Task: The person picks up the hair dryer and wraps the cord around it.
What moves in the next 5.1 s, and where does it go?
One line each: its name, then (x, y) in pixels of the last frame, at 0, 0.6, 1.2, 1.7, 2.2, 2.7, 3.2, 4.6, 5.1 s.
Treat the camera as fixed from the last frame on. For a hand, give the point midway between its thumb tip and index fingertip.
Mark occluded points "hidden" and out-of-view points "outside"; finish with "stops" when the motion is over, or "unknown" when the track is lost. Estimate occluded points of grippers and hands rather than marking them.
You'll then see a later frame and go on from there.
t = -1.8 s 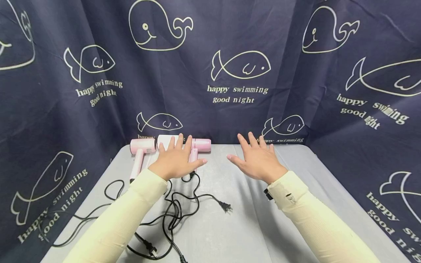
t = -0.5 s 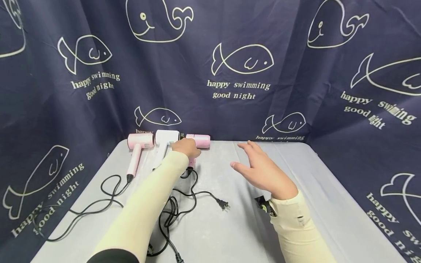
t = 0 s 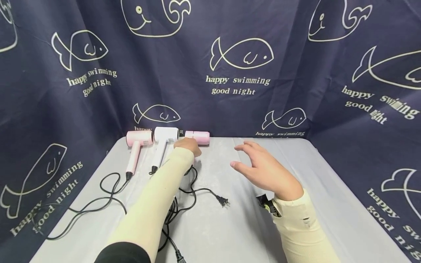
pink hair dryer with black cord: (195, 141) (194, 141) (193, 109) (201, 105) (206, 111) (200, 114) (186, 131) (166, 133) (168, 139)
left hand: (198, 150) (196, 156) (199, 135) (206, 136) (217, 146) (209, 149) (169, 123) (164, 123) (170, 129)
right hand: (238, 156) (238, 158) (237, 159) (226, 153) (212, 154) (213, 158) (219, 167) (218, 177) (228, 149)

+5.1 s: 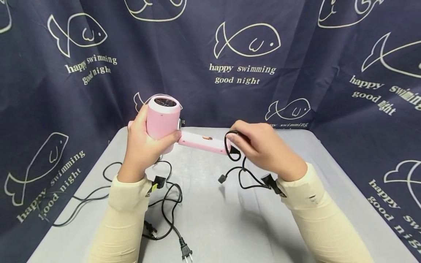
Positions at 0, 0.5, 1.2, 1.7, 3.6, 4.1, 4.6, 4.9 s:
pink hair dryer with black cord: (174, 130) (174, 131) (166, 120) (170, 127) (175, 136) (174, 132) (163, 121) (166, 124)
left hand: (175, 120) (176, 118) (164, 111) (170, 116) (177, 125) (176, 119) (162, 112) (166, 113)
right hand: (235, 141) (233, 145) (218, 183) (231, 146) unknown

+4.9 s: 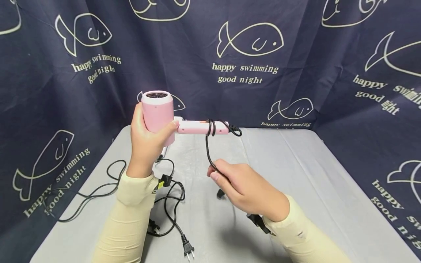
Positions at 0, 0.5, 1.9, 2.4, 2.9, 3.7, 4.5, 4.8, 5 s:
pink hair dryer with black cord: (170, 121) (190, 132) (186, 131) (176, 123) (166, 118) (182, 126) (188, 138) (183, 130) (184, 129)
left hand: (171, 111) (191, 123) (187, 117) (173, 110) (163, 107) (181, 116) (191, 127) (184, 117) (183, 116)
right hand: (216, 178) (237, 157) (229, 153) (218, 166) (217, 176) (236, 153) (230, 148) unknown

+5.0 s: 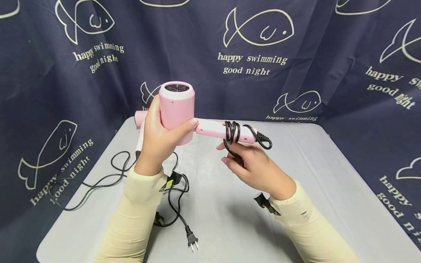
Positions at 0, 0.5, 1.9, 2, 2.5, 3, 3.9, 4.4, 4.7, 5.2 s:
pink hair dryer with black cord: (190, 121) (191, 119) (199, 135) (200, 136) (203, 130) (200, 123) (204, 131) (205, 126) (252, 100) (285, 112)
left hand: (190, 107) (190, 106) (204, 124) (204, 124) (205, 116) (201, 109) (206, 119) (196, 110) (189, 108) (190, 113)
right hand: (226, 155) (231, 158) (245, 149) (244, 150) (241, 132) (235, 144) (240, 158) (240, 151) (268, 129) (293, 130)

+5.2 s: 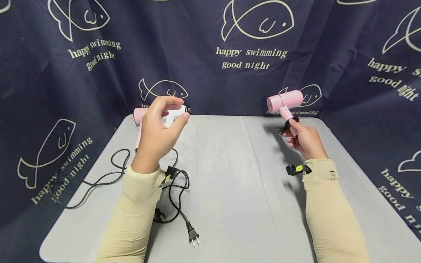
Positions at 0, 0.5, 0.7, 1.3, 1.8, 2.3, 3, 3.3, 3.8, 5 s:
pink hair dryer with black cord: (285, 107) (301, 123) (302, 128) (305, 128) (303, 129) (310, 127) stops
white hair dryer with black cord: (174, 115) (174, 115) (174, 115) (174, 115) (174, 115) (174, 115) (180, 113) (187, 110) (215, 62) (220, 84)
left hand: (187, 109) (188, 110) (188, 111) (192, 112) (180, 110) (172, 125) (171, 132) (171, 129) (193, 102) (238, 132)
right hand: (293, 125) (311, 136) (314, 140) (315, 143) (324, 140) unknown

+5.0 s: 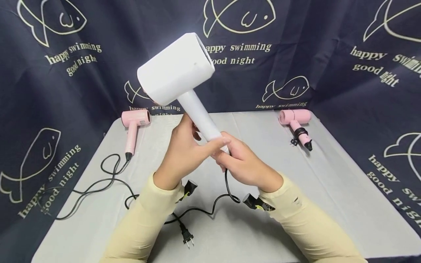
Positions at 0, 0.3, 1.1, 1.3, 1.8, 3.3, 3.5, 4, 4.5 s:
white hair dryer with black cord: (184, 88) (190, 91) (142, 119) hidden (118, 113) (120, 119) (111, 116) (120, 117) (149, 125)
left hand: (220, 131) (190, 122) (143, 96) (120, 91) (131, 91) (137, 96) (130, 93) (141, 94) (161, 105)

